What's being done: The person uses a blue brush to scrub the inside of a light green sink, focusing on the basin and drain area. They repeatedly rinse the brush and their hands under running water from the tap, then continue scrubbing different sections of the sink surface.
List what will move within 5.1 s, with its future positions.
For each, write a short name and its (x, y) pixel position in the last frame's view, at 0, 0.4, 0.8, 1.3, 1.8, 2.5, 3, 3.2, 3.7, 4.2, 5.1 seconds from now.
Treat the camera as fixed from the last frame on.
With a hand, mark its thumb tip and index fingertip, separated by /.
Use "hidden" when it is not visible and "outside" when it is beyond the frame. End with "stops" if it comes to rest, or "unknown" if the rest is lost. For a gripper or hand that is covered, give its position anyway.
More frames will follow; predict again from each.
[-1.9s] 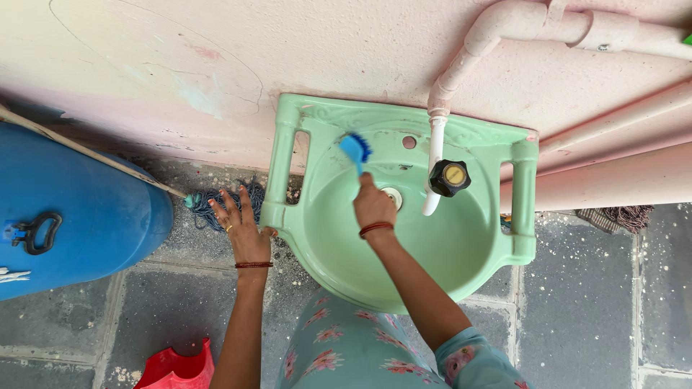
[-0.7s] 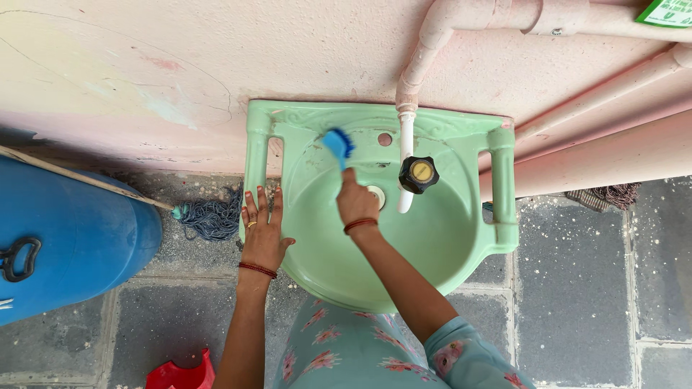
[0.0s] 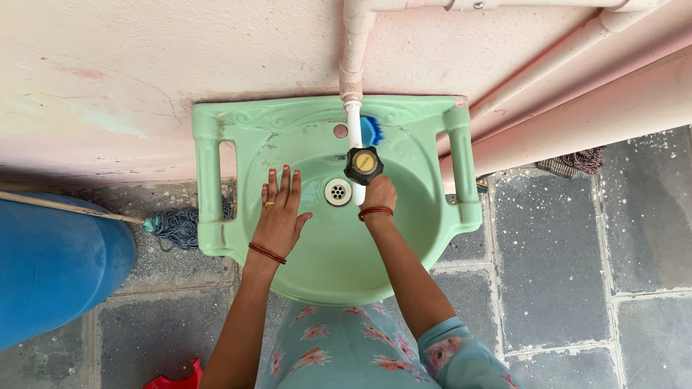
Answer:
blue scrub brush: (369, 133) (412, 157) (411, 108) (379, 112) (426, 122) (437, 134) (463, 179) (458, 129) (468, 138) (440, 141) (475, 102)
left hand: (309, 215)/(294, 173) (316, 215)/(302, 178) (307, 217)/(297, 183) (308, 217)/(299, 183) (309, 217)/(302, 182) (311, 215)/(302, 182) (321, 212)/(315, 176) (319, 214)/(314, 179) stops
right hand: (373, 182)/(375, 180) (408, 186)/(409, 185) (429, 140)/(428, 137) (393, 154)/(392, 148) (419, 151)/(423, 155) (439, 162)/(441, 165) (470, 203)/(466, 211) (472, 149)/(469, 159) (487, 156)/(481, 166) (438, 167)/(444, 172) (495, 120)/(488, 132)

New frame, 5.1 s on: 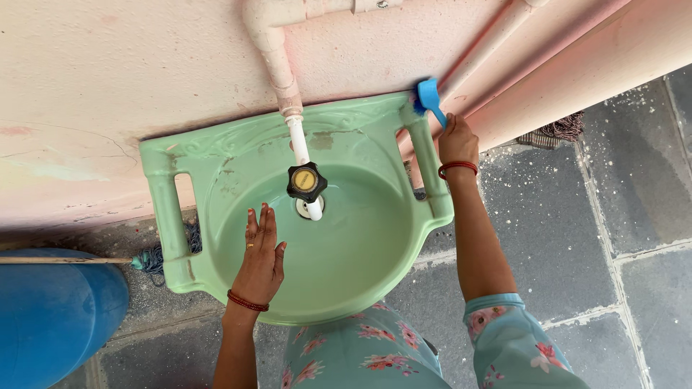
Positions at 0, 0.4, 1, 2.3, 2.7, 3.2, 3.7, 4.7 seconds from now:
blue scrub brush: (430, 99) (439, 135) (427, 177) (423, 205) (437, 211) (386, 190) (400, 231) (302, 270)
left hand: (281, 243)/(269, 209) (288, 241)/(278, 205) (297, 240)/(288, 204) (317, 245)/(312, 207) (316, 245)/(310, 205) (314, 250)/(306, 214) (314, 250)/(303, 215) (255, 271)/(234, 239)
right hand: (452, 115)/(449, 128) (461, 149)/(458, 164) (445, 193)/(443, 209) (429, 234)/(435, 247) (446, 240)/(444, 254) (397, 211)/(405, 223) (412, 245)/(420, 258) (324, 260)/(328, 269)

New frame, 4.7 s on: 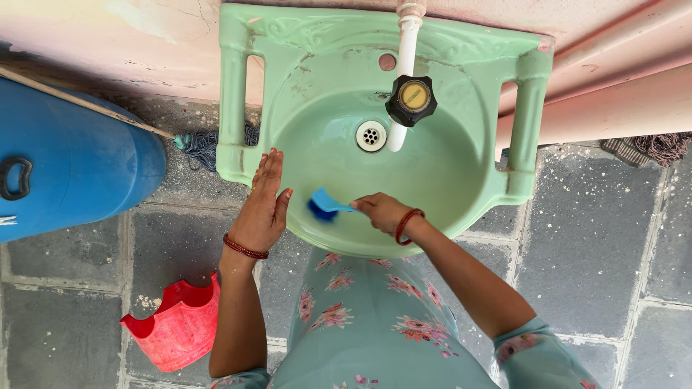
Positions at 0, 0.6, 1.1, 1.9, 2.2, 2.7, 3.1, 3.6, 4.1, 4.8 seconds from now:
blue scrub brush: (329, 205) (343, 159) (332, 183) (370, 124) (391, 126) (417, 148) (408, 152) (351, 179) (390, 174) (410, 176)
left hand: (290, 190)/(279, 151) (273, 182)/(262, 158) (267, 181)/(266, 163) (254, 185)/(265, 167) (255, 187)/(265, 166) (257, 188)/(269, 159) (256, 192)/(267, 164) (251, 198)/(263, 173) (246, 204)/(258, 178) (252, 209)/(266, 185)
right hand: (354, 204)/(354, 213) (351, 174)/(352, 180) (331, 196)/(338, 198) (392, 149)/(386, 133) (417, 158)/(418, 144) (413, 170)/(418, 166) (412, 168)/(414, 170) (371, 184)/(371, 179) (409, 185)/(403, 181) (422, 180)/(423, 181)

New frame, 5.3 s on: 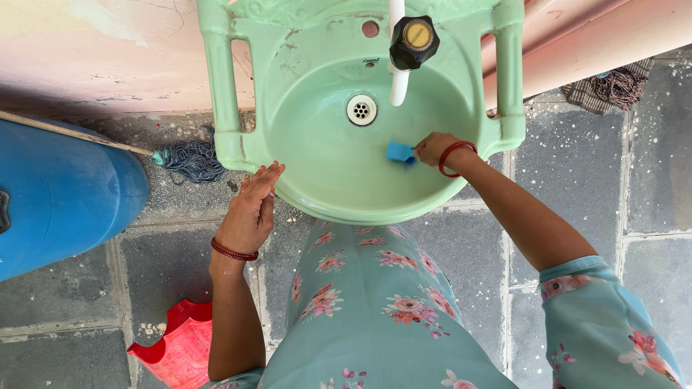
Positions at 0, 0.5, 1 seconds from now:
blue scrub brush: (403, 153) (387, 173) (415, 175)
right hand: (418, 151)/(419, 150) (406, 161)/(407, 164) (446, 164)/(438, 169)

